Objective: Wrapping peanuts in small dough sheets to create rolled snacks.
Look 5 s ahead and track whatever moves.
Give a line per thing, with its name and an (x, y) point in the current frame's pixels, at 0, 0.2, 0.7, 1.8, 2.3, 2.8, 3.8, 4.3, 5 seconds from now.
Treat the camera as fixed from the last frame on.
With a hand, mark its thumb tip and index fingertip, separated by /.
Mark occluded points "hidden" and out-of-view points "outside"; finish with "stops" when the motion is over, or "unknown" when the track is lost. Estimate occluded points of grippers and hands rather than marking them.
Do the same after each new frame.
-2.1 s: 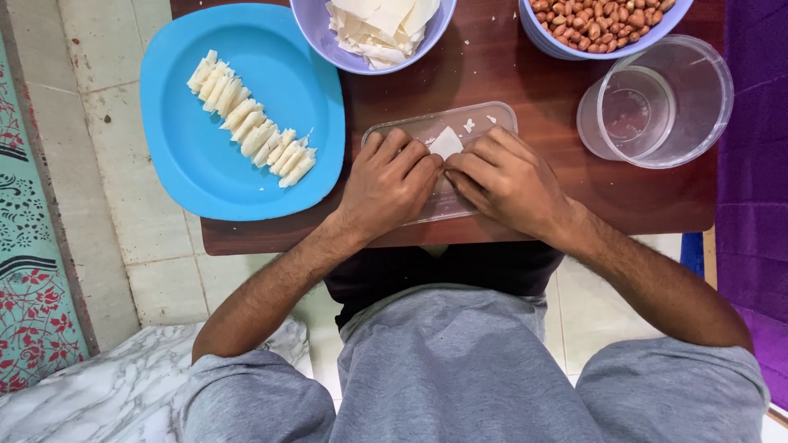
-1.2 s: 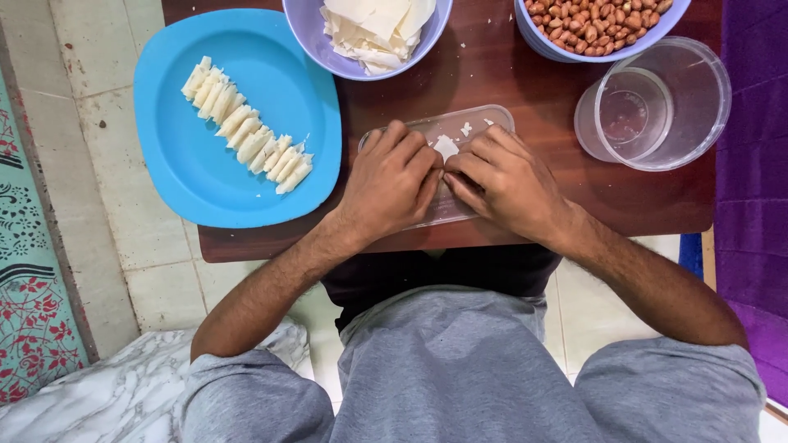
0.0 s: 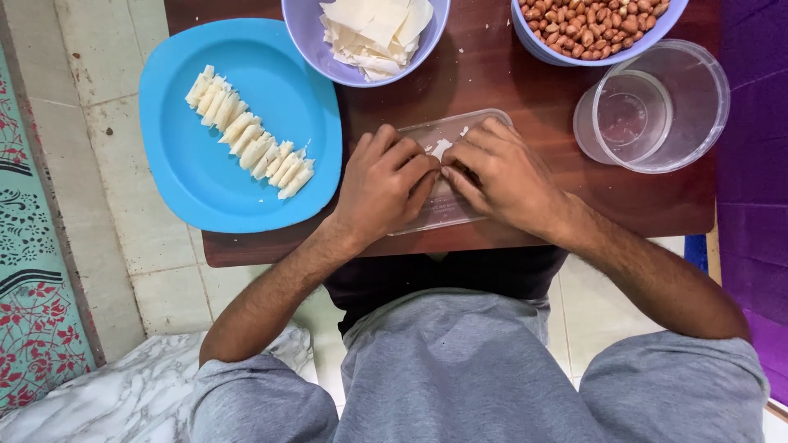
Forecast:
small white dough sheet: (441, 150) (444, 151) (446, 151) (451, 150) (453, 150) (454, 148) (453, 152) (416, 136) (428, 142)
left hand: (435, 170)/(431, 171) (434, 167)/(430, 166) (438, 163)/(428, 167) (440, 164)/(433, 164) (443, 158)/(434, 162) (444, 155)/(438, 161) (452, 159)/(444, 155) (427, 138)/(427, 130) (420, 140)/(419, 136)
right hand: (447, 169)/(450, 162) (450, 166)/(458, 169) (450, 167)/(455, 164) (458, 166)/(459, 163) (458, 162)/(461, 161) (460, 159)/(462, 157) (458, 160)/(463, 154) (437, 147)/(426, 131) (435, 141)/(431, 136)

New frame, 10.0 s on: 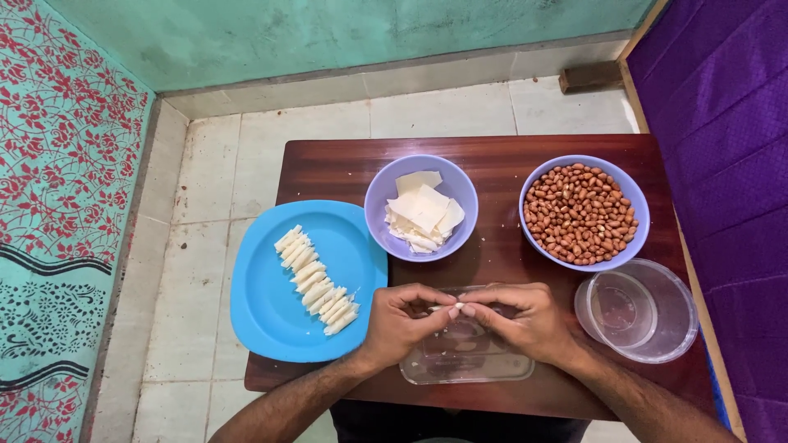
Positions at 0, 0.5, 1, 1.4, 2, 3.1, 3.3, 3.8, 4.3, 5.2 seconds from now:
left hand: (457, 311)/(454, 302) (459, 314)/(455, 307) (461, 316)/(456, 309) (460, 319)/(456, 311) (462, 319)/(459, 310) (462, 318)/(457, 304) (462, 316)/(456, 302) (461, 310)/(456, 296) (465, 316)/(454, 281) (450, 307)/(446, 289)
right hand: (467, 312)/(463, 298) (464, 317)/(460, 295) (466, 320)/(461, 306) (470, 323)/(462, 310) (472, 319)/(464, 318) (475, 320)/(468, 313) (461, 324)/(455, 311) (471, 313)/(466, 309) (472, 309)/(471, 303) (475, 310)/(474, 306)

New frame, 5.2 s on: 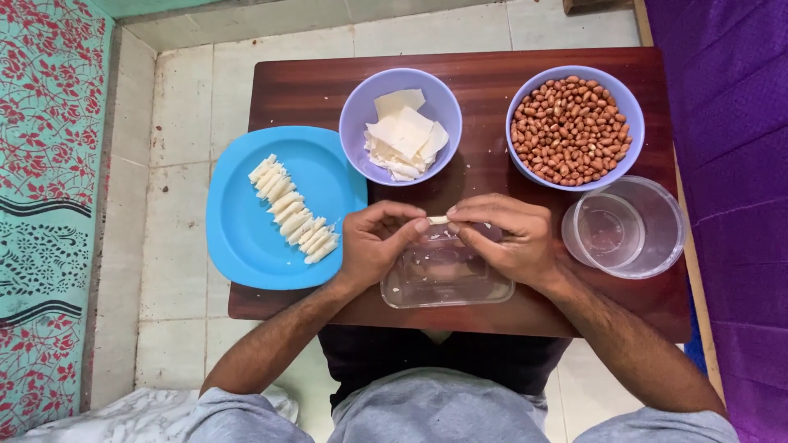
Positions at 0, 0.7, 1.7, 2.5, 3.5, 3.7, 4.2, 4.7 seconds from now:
small white dough sheet: (437, 220) (433, 239) (337, 283) (271, 222) (269, 207) hidden hidden hidden
small white dough sheet: (405, 132) (405, 132) (405, 132) (405, 132) (405, 132) (406, 128) (408, 119) (409, 110)
left hand: (428, 225)/(424, 207) (433, 244)/(429, 229) (337, 290)/(334, 287) (265, 230)/(264, 224) (266, 215)/(266, 213) (287, 204)/(282, 215) (362, 139)/(377, 128) (376, 109)/(380, 114)
right hand: (452, 224)/(450, 219) (439, 243)/(437, 240) (346, 280)/(340, 278) (284, 215)/(279, 214) (283, 189)/(272, 191) (348, 130)/(333, 131) (427, 152)/(405, 133) (429, 98)/(422, 97)

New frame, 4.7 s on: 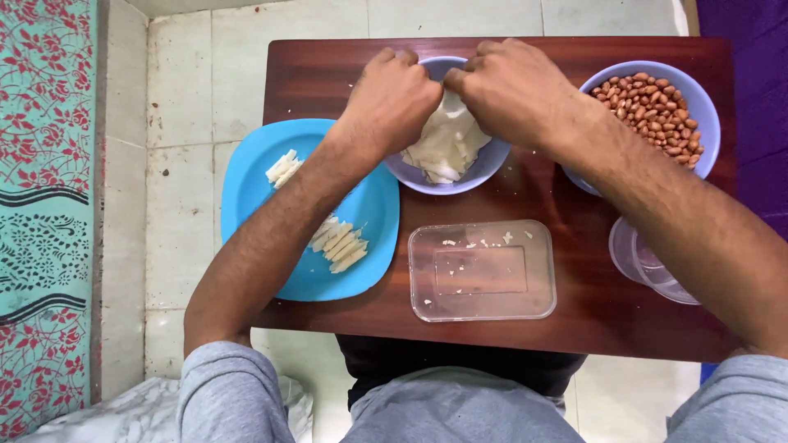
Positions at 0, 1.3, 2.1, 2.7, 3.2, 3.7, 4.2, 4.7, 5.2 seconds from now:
small white dough sheet: (451, 106) (449, 125) (503, 226) (505, 237) (512, 236) (508, 259) (509, 257) (511, 246) (517, 243)
left hand: (411, 102)/(415, 108) (460, 122)/(454, 80) (508, 240)/(512, 209) (514, 247)/(507, 218) (513, 248)/(508, 228) (507, 244)/(503, 244) (502, 239)/(495, 251) (502, 241)/(494, 248) (518, 258)/(502, 250)
right hand: (476, 93)/(467, 91) (465, 113)/(468, 107) (508, 227)/(510, 231) (518, 222)/(511, 239) (518, 219)/(508, 227) (508, 242)/(506, 250) (510, 229)/(502, 241) (521, 217)/(511, 228) (523, 216)/(512, 227)

